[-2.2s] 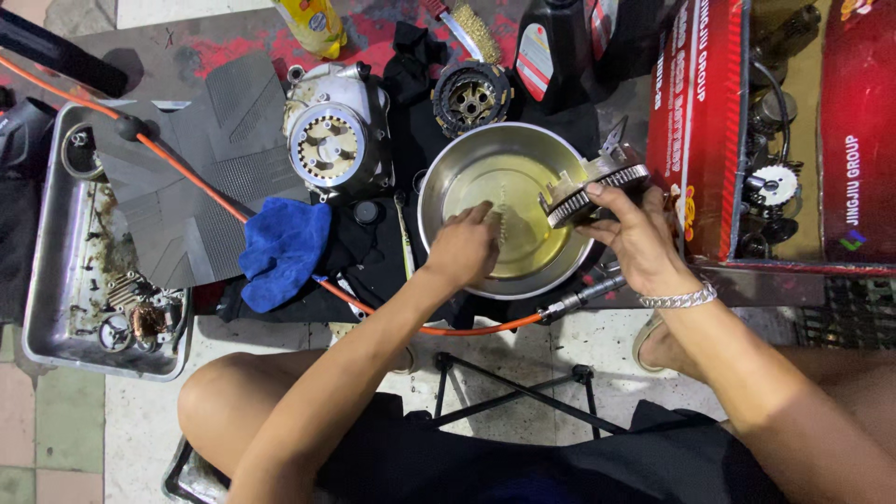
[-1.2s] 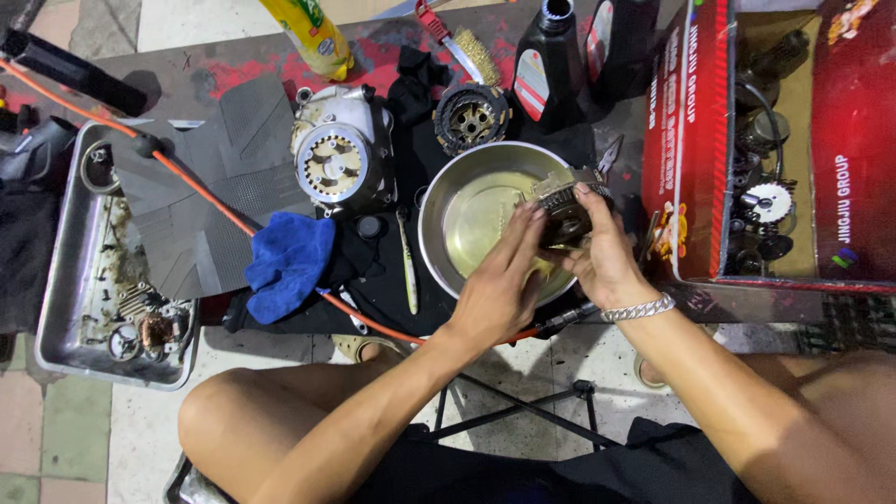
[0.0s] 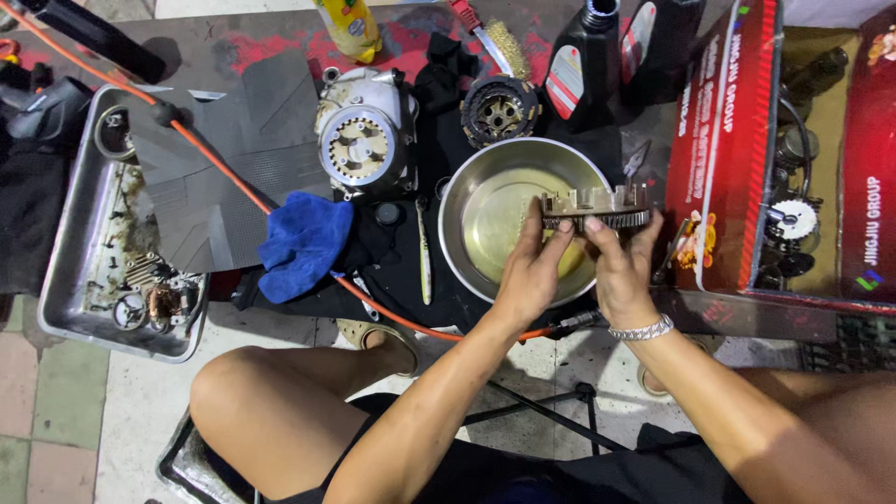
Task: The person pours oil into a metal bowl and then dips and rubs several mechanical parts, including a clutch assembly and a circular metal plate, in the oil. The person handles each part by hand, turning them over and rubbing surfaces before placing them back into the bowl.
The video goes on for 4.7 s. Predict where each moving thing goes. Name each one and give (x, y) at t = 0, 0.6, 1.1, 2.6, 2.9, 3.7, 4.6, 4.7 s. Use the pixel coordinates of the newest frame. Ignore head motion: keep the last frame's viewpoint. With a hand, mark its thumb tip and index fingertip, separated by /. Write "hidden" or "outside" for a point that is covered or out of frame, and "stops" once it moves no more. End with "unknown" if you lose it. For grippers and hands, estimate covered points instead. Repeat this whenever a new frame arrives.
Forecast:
toothed metal clutch basket: (595, 213) (564, 219) (539, 234) (539, 253) (529, 255) (577, 246) (555, 236) (557, 238)
left hand: (562, 223)/(532, 200) (554, 258)/(532, 232) (529, 238)/(532, 226) (530, 256)/(511, 213) (512, 238)/(508, 225) (536, 236)/(562, 203) (522, 292)/(571, 227) (521, 284)/(562, 213)
right hand: (594, 228)/(644, 199) (552, 256)/(604, 170) (551, 276)/(566, 181) (538, 308)/(560, 203) (541, 269)/(581, 193) (574, 253)/(585, 241) (572, 261)/(572, 233) (573, 264)/(573, 233)

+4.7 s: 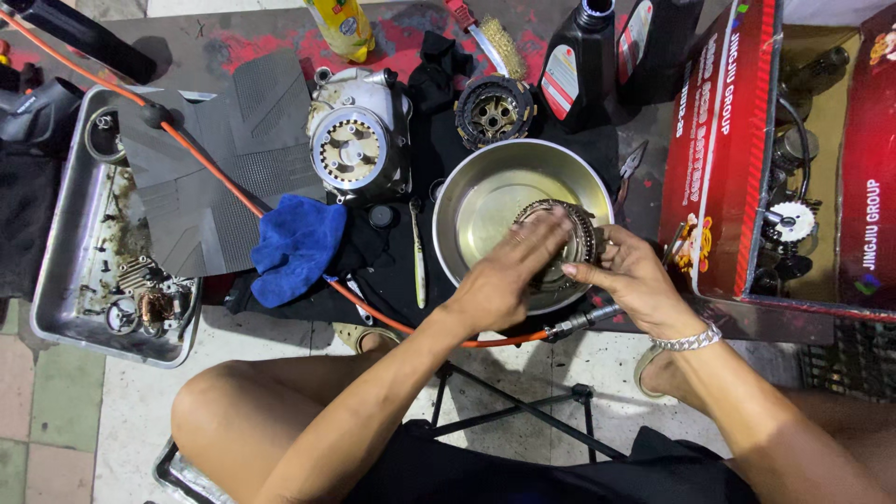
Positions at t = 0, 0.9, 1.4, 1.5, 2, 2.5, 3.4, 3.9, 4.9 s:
toothed metal clutch basket: (556, 242) (564, 256) (563, 249) (561, 247) (569, 225) (563, 228) (595, 209) (596, 221) (574, 225)
left hand: (519, 289)/(562, 218) (524, 293)/(547, 216) (517, 282)/(545, 211) (513, 273)/(540, 206) (562, 308)/(556, 240) (511, 276)/(517, 204) (525, 304)/(555, 256) (548, 276)/(560, 249) (513, 273)/(531, 200)
right hand: (572, 269)/(572, 237) (563, 284)/(585, 244) (571, 285)/(588, 246) (570, 286)/(594, 252) (596, 244)/(597, 228) (597, 242)/(592, 229) (613, 222)/(618, 213) (595, 232)/(604, 222) (596, 238)/(598, 226)

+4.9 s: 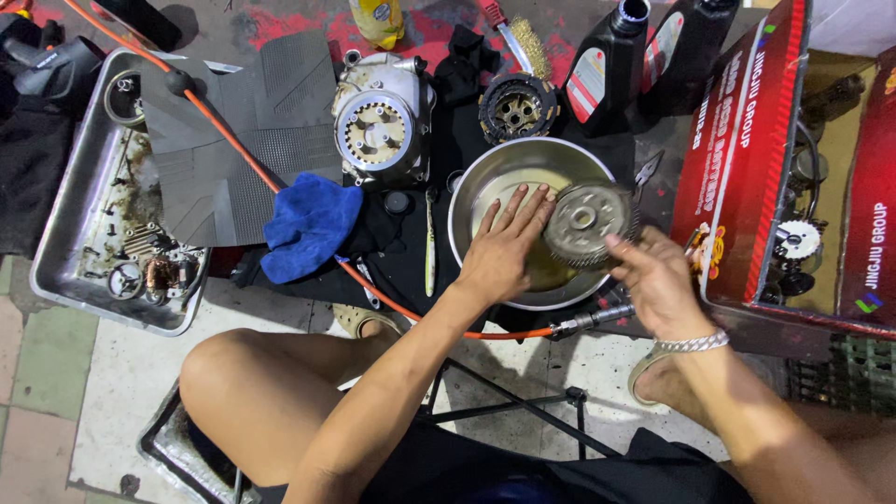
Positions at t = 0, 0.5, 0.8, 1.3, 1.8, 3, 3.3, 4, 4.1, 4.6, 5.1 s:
toothed metal clutch basket: (589, 225) (579, 226) (570, 230) (567, 239) (560, 233) (536, 243) (538, 252) (543, 239) (547, 235) (547, 228) (559, 229)
left hand: (525, 268)/(551, 197) (544, 333)/(576, 256) (562, 309)/(580, 235) (561, 236)/(536, 205) (530, 241)/(533, 241) (499, 240)/(493, 232) (498, 234)/(501, 222) (507, 239)/(495, 233) (511, 241)/(502, 235) (504, 235)/(504, 217) (509, 250)/(510, 211)
right hand: (611, 239)/(613, 228) (608, 242)/(606, 230) (598, 242)/(593, 231) (566, 285)/(589, 246) (574, 282)/(561, 264) (553, 278)/(576, 232) (552, 284)/(571, 242) (566, 260)/(587, 231) (568, 260)/(580, 230) (574, 255)/(590, 212) (612, 254)/(609, 224)

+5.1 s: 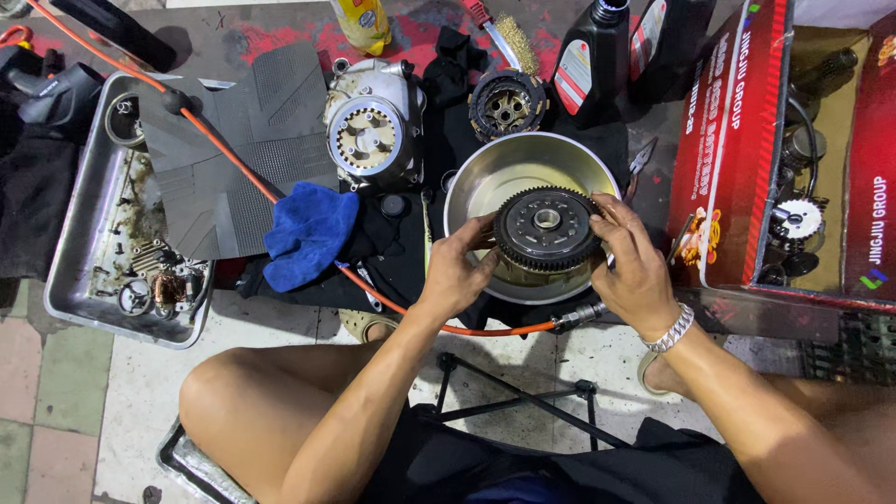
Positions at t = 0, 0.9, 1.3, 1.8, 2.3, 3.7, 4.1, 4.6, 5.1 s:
toothed metal clutch basket: (547, 230) (543, 232) (554, 226) (570, 225) (582, 227) (562, 261) (558, 263) (589, 226) (556, 274)
left hand: (500, 254)/(499, 215) (506, 270)/(503, 237) (518, 277)/(507, 244) (554, 290)/(536, 260) (533, 295)/(533, 212) (545, 305)/(565, 251) (522, 261)/(534, 216) (528, 276)/(541, 235) (525, 261)/(543, 216)
right hand: (602, 252)/(595, 222) (585, 242)/(589, 191) (556, 268)/(584, 186) (576, 258)/(589, 195) (632, 225)/(593, 206) (607, 222)/(555, 239) (617, 229)/(551, 236) (629, 215)/(601, 209) (592, 246)/(557, 244)

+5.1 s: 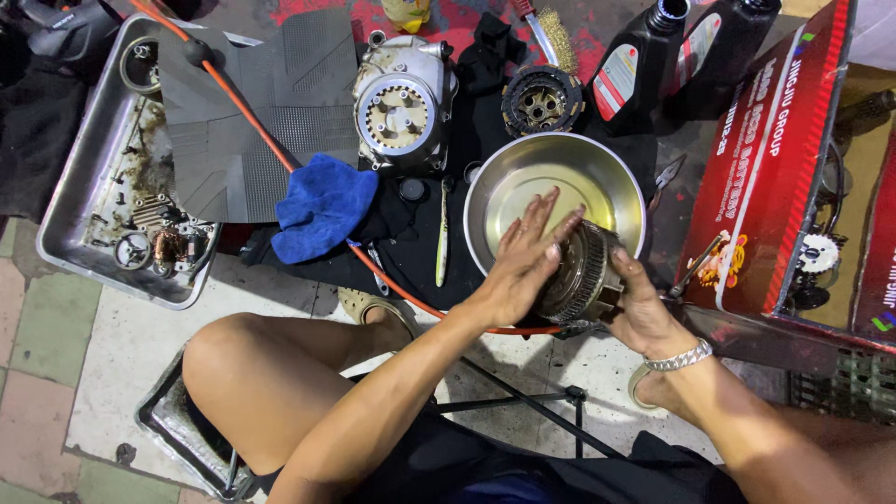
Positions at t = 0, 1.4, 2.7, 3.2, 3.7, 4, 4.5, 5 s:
toothed metal clutch basket: (581, 274) (611, 246) (608, 249) (606, 245) (599, 255) (593, 262) (589, 273) (597, 279)
blue cloth: (323, 207) (323, 207) (323, 207) (323, 207) (323, 207) (323, 207) (478, 139) outside
left hand: (558, 256)/(578, 213) (530, 274)/(530, 238) (541, 269)/(538, 225) (490, 199)/(521, 205) (278, 238)/(325, 204) (250, 263)/(285, 227) (325, 108)/(419, 88) outside
right hand: (621, 251)/(581, 244) (591, 250)/(636, 209) (580, 253)/(634, 208) (580, 252)/(628, 212) (585, 256)/(620, 217) (577, 265)/(610, 221) (564, 284)/(620, 232) (588, 287)/(610, 243)

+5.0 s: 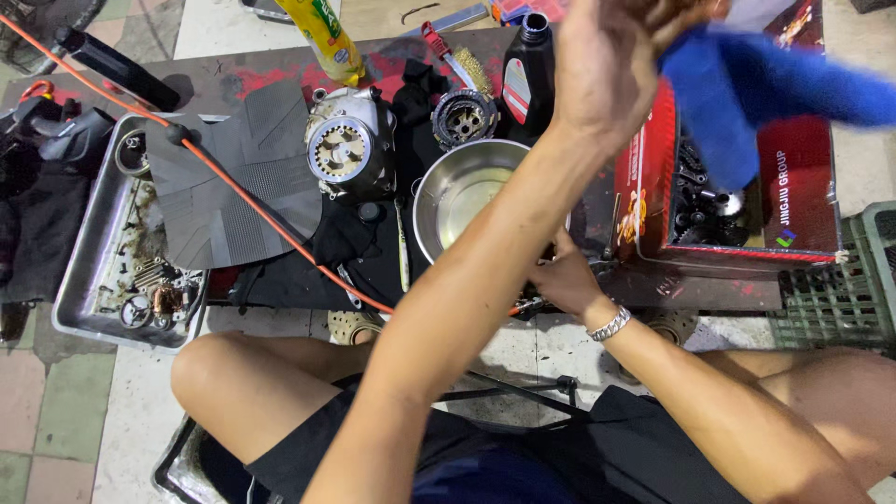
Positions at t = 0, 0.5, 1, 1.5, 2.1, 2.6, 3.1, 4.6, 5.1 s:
toothed metal clutch basket: (518, 256) (525, 259) (511, 254) (496, 224) (485, 224) (479, 237) (479, 246) stops
blue cloth: (749, 91) (648, 176) stops
circular silver metal plate: (339, 148) (339, 148) (339, 148) (339, 148) (339, 148) (339, 148) (339, 148) (335, 175) (494, 187)
left hand: outside (315, 173)/(366, 169) (338, 238)/(372, 225) (337, 238)/(370, 225) (337, 238)/(371, 225) (335, 238)/(369, 225) (343, 223)/(378, 209) (325, 190)/(325, 182) (465, 183)/(472, 172)
right hand: (510, 264)/(527, 227) (517, 252)/(527, 232) (510, 242)/(508, 233) (471, 232)/(510, 182) (475, 259)/(480, 187) (468, 275)/(467, 201) (515, 215)/(526, 158) (522, 254)/(516, 239) (508, 193)/(505, 168)

